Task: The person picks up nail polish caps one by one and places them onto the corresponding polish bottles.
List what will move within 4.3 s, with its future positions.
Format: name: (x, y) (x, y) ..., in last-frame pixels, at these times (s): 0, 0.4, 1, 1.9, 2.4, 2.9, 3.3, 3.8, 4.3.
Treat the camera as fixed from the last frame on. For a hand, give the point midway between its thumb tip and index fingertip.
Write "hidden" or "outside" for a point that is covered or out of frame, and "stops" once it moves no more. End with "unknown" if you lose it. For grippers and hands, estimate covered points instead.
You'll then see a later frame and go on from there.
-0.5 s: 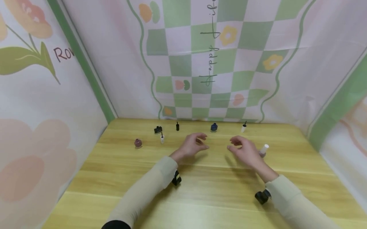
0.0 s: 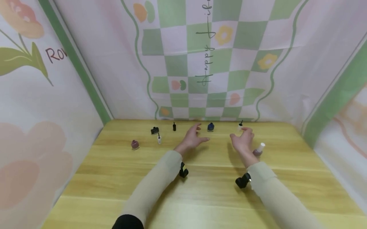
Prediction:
white nail polish cap with brush: (240, 127) (240, 127) (240, 127) (240, 128) (230, 130) (223, 135) (221, 138) stops
left hand: (213, 131) (214, 130) (215, 132) (215, 133) (214, 131) (217, 130) stops
right hand: (245, 131) (248, 130) (248, 128) (247, 127) (238, 128) (230, 133) (228, 137) stops

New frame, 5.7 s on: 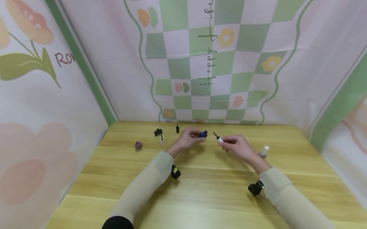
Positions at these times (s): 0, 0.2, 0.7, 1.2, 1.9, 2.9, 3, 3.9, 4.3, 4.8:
dark blue nail polish bottle: (203, 135) (202, 136) (201, 137) (201, 141) (200, 143) (199, 144) (199, 144) (200, 145) stops
white nail polish cap with brush: (220, 141) (220, 140) (220, 137) (219, 137) (218, 136) (215, 137) (215, 137) (215, 139) stops
left hand: (213, 138) (212, 139) (211, 141) (210, 144) (209, 145) (209, 146) (209, 146) (210, 148) stops

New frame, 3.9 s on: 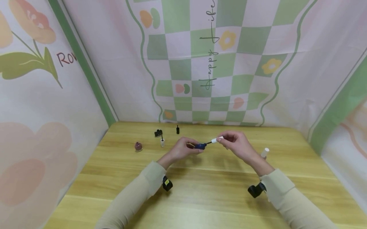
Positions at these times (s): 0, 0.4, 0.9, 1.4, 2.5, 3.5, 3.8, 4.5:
white nail polish cap with brush: (215, 140) (214, 141) (213, 142) (212, 143) (209, 144) (209, 146) stops
right hand: (225, 139) (224, 140) (223, 140) (222, 141) (219, 142) (221, 143) stops

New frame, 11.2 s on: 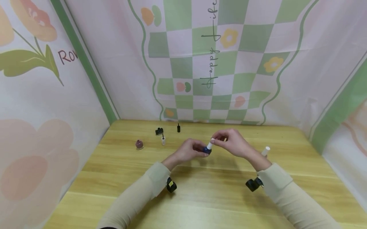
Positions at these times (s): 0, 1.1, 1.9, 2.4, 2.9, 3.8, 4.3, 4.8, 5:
dark blue nail polish bottle: (207, 151) (207, 150) (209, 149) (211, 147) (212, 145) (217, 139) (219, 135) (220, 132) (220, 132)
white nail polish cap with brush: (210, 144) (210, 142) (211, 141) (213, 140) (215, 138) (219, 132) (221, 128) (222, 125) (221, 125)
left hand: (216, 153) (217, 153) (219, 152) (221, 150) (222, 147) (226, 141) (228, 137) (228, 134) (229, 133)
right hand: (218, 141) (216, 141) (217, 141) (220, 139) (222, 138) (226, 132) (228, 129) (229, 125) (230, 125)

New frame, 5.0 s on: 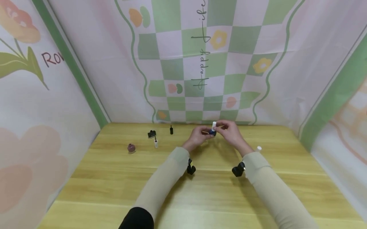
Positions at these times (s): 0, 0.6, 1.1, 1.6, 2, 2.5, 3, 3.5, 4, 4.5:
left hand: (221, 134) (222, 133) (222, 134) (223, 133) (224, 134) (223, 134) (223, 134) (218, 135) (214, 137) (208, 140)
right hand: (222, 126) (223, 125) (222, 126) (223, 126) (224, 126) (224, 127) (224, 127) (228, 132) (226, 134) (223, 136)

